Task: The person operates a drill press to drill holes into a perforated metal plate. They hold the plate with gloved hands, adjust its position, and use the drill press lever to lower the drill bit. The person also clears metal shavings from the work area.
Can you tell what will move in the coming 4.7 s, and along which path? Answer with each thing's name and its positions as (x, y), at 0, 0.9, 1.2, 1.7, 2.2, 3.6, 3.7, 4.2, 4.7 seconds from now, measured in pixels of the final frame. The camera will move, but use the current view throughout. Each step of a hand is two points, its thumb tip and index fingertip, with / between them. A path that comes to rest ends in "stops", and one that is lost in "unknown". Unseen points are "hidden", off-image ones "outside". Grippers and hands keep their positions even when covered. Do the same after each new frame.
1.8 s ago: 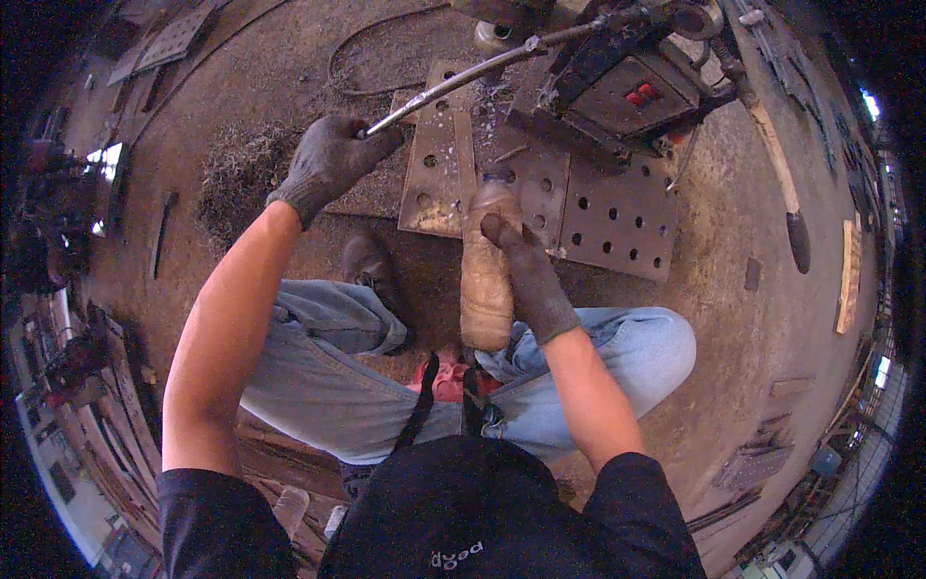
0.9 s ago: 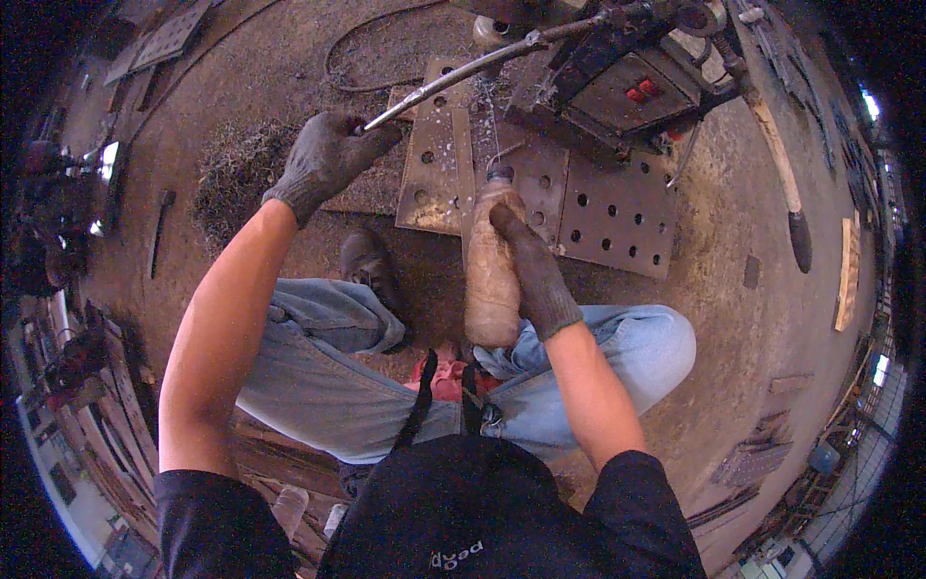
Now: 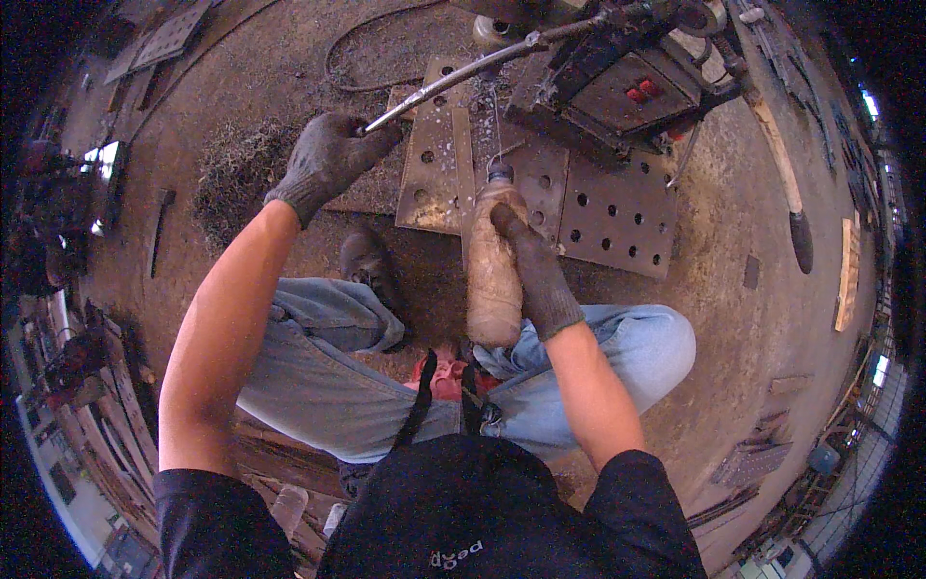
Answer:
right hand: (501, 211)/(488, 223) (482, 223)/(483, 211) (483, 220)/(483, 214) (489, 221)/(485, 224) (501, 211)/(497, 210) (496, 214)/(488, 216) (494, 214)/(487, 212) (488, 222)/(484, 220) (497, 216)/(488, 225)

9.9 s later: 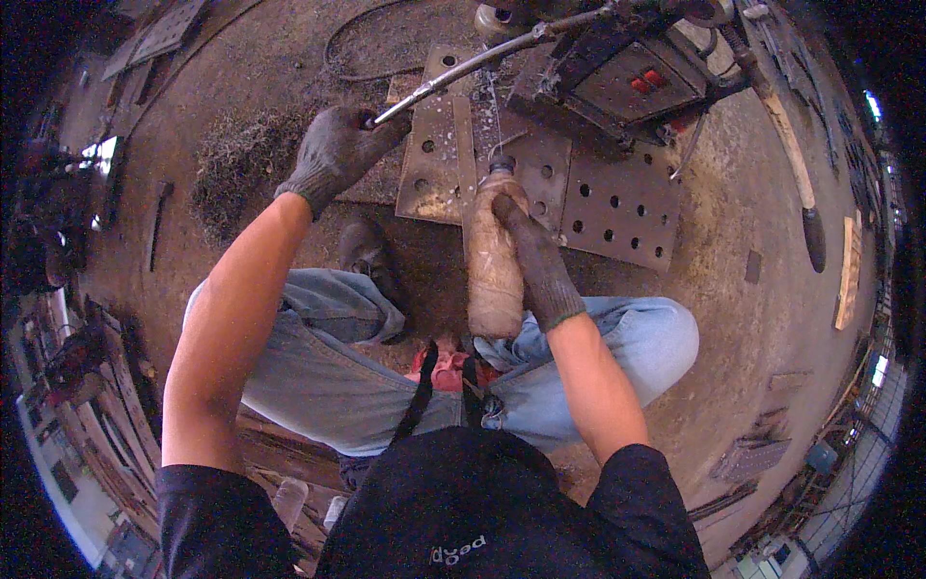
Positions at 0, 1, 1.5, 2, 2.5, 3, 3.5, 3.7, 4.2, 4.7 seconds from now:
plastic squeeze bottle of brownish coolant: (496, 250) (491, 248) (494, 248) (484, 247) (494, 249) (491, 246) (480, 240) (484, 246) stops
right hand: (499, 202)/(488, 211) (498, 200)/(488, 207) (499, 195)/(484, 212) (482, 211)/(482, 204) (490, 201)/(482, 211) (488, 201)/(486, 208) (476, 214)/(487, 197) (485, 205)/(485, 201) (494, 196)/(484, 211) (491, 209)/(488, 212)

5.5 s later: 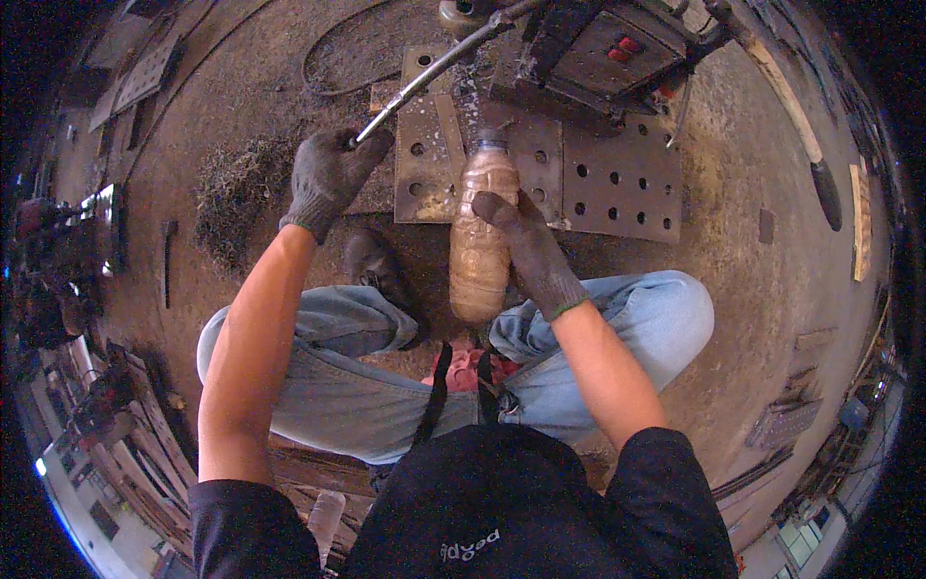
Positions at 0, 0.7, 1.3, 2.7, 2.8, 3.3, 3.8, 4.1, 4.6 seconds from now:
right hand: (483, 196)/(479, 186) (486, 200)/(480, 200) (482, 202)/(479, 204) (471, 202)/(471, 198) (472, 202)/(473, 200) (482, 202)/(479, 206) stops

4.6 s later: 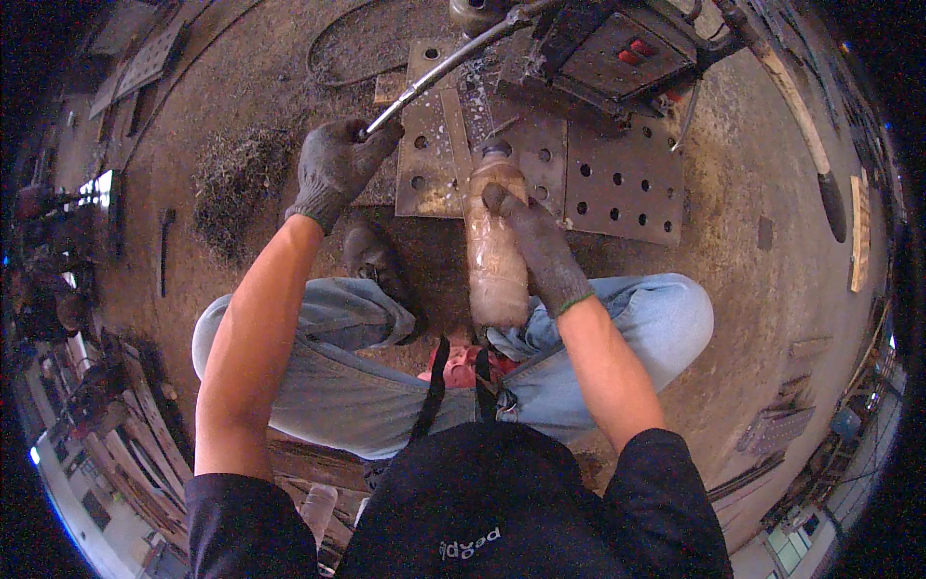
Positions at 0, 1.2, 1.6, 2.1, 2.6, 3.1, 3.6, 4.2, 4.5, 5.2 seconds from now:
right hand: (488, 207)/(489, 199) (480, 199)/(485, 183) (488, 198)/(488, 198) (484, 197)/(480, 204) (486, 202)/(488, 200) (487, 200)/(491, 193) (488, 198)/(488, 190) (489, 194)/(481, 205) (493, 189)/(483, 204) (485, 196)/(483, 199)

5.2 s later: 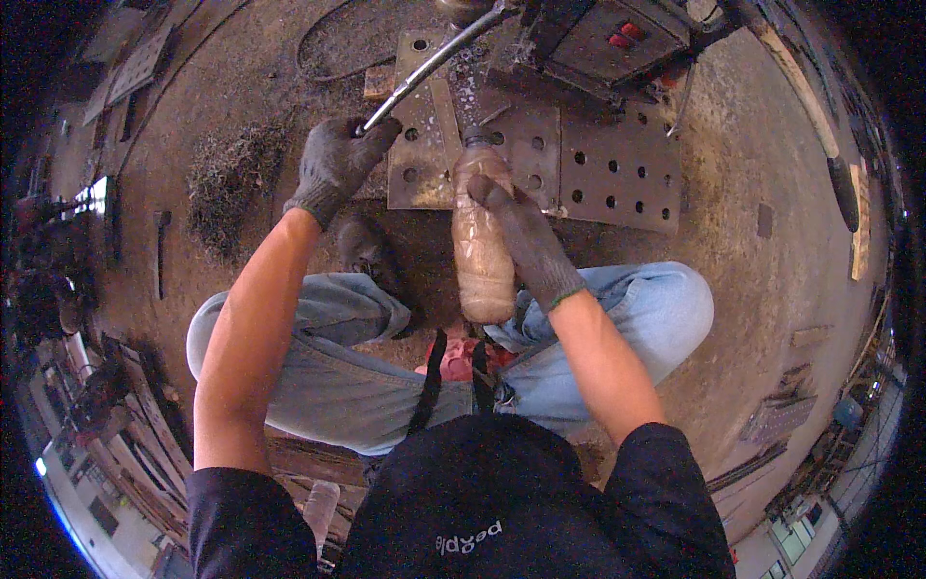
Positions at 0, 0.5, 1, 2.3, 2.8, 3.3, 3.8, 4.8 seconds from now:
metal drill press feed lever: (427, 64) (427, 65) (427, 65) (408, 70) (399, 65) (402, 68) (404, 69) (413, 68)

